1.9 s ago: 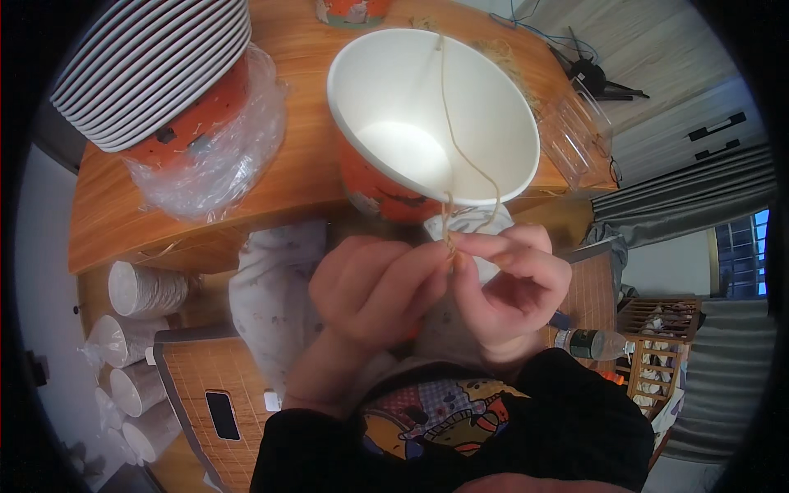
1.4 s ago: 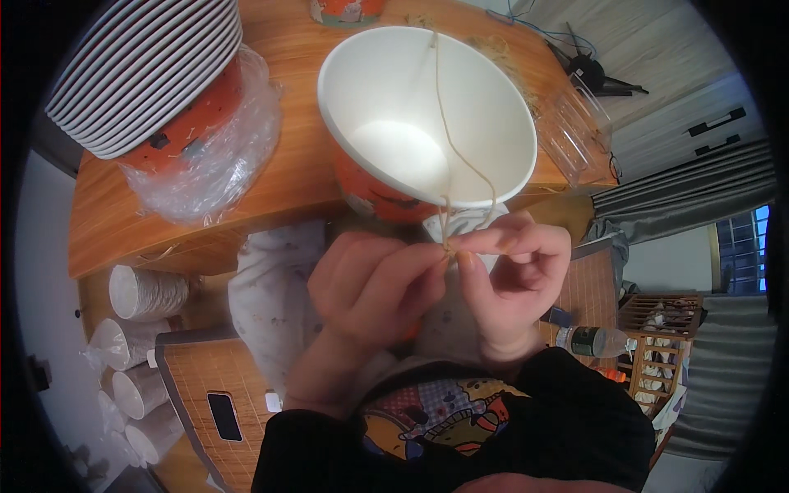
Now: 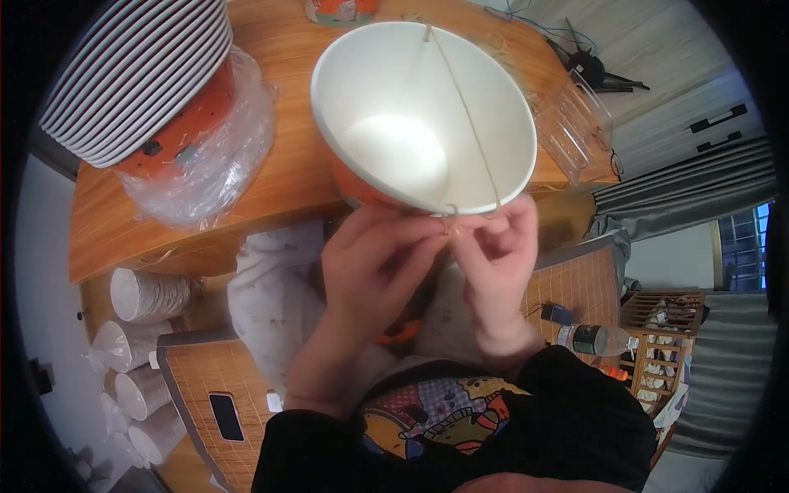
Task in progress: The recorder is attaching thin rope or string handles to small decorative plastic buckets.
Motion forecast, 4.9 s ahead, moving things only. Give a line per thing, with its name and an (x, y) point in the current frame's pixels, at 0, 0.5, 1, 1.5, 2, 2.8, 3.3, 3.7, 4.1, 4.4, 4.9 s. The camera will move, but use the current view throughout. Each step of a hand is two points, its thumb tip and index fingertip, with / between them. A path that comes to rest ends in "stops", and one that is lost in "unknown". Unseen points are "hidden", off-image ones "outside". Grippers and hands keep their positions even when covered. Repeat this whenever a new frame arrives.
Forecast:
tan twine string: (486, 160) (483, 157) (485, 160) (484, 163) (482, 165) (485, 161) (492, 160) (486, 160) (483, 161) (489, 160) (458, 165)
left hand: (432, 239)/(431, 222) (439, 241)/(436, 220) (439, 249)/(431, 234) (444, 258)/(441, 247) (446, 260)/(447, 257) (438, 262)/(447, 243) (435, 255)/(433, 245) (433, 254)/(430, 241) (433, 256)/(433, 242) (448, 270)/(446, 247) (424, 259)/(420, 250)
right hand: (450, 228)/(489, 209) (449, 242)/(489, 248) (461, 248)/(512, 238) (451, 237)/(497, 217) (458, 248)/(499, 232) (449, 263)/(461, 247) (455, 258)/(465, 246) (458, 255)/(468, 249) (454, 260)/(463, 240) (457, 253)/(462, 240) (436, 255)/(445, 242)

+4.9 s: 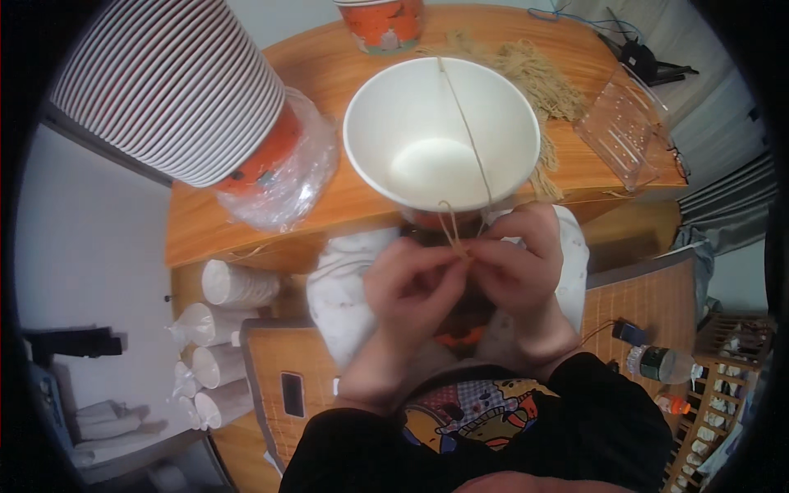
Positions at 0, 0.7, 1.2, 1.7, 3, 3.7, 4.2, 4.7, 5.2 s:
orange paper bucket with white interior: (441, 145) (436, 144) (443, 144) (443, 144) (447, 151) (443, 148) (455, 171) (460, 88) outside
tan twine string: (483, 177) (468, 192) (479, 198) (481, 192) (468, 200) (456, 199) (529, 214) (501, 176) (528, 21)
left hand: (458, 261)/(450, 253) (428, 238)/(430, 239) (412, 239)/(430, 238) (427, 254)/(439, 246) (419, 239)/(430, 236) (435, 236)/(372, 214) (408, 256)/(406, 250) (381, 91)/(376, 66) outside
right hand: (469, 258)/(467, 246) (476, 266)/(474, 256) (484, 272)/(483, 261) (455, 269)/(459, 254) (446, 295)/(438, 289) (445, 296)/(451, 288) (538, 200)/(552, 205) (523, 204)/(534, 178) (556, 189)/(566, 168)

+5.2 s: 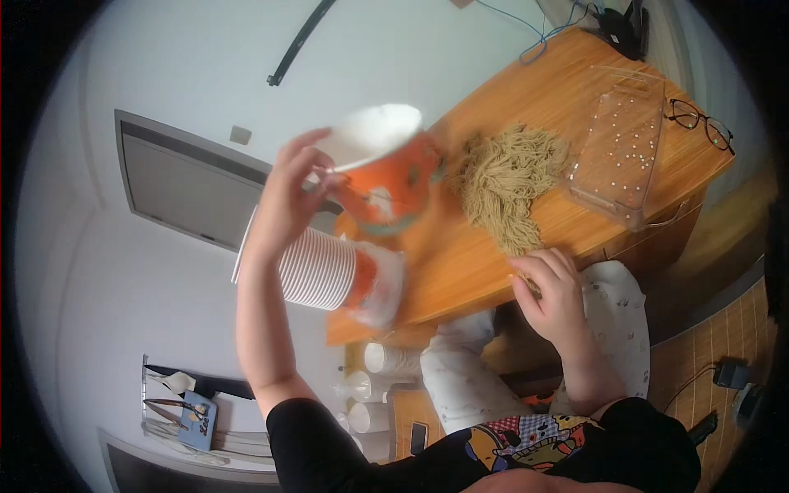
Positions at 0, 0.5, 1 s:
orange paper bucket with white interior: (377, 170) (346, 86) (367, 120)
tan twine string: (427, 173) (399, 96) hidden
left hand: (336, 175)/(326, 171) (337, 93)/(337, 89) (353, 108)/(344, 112)

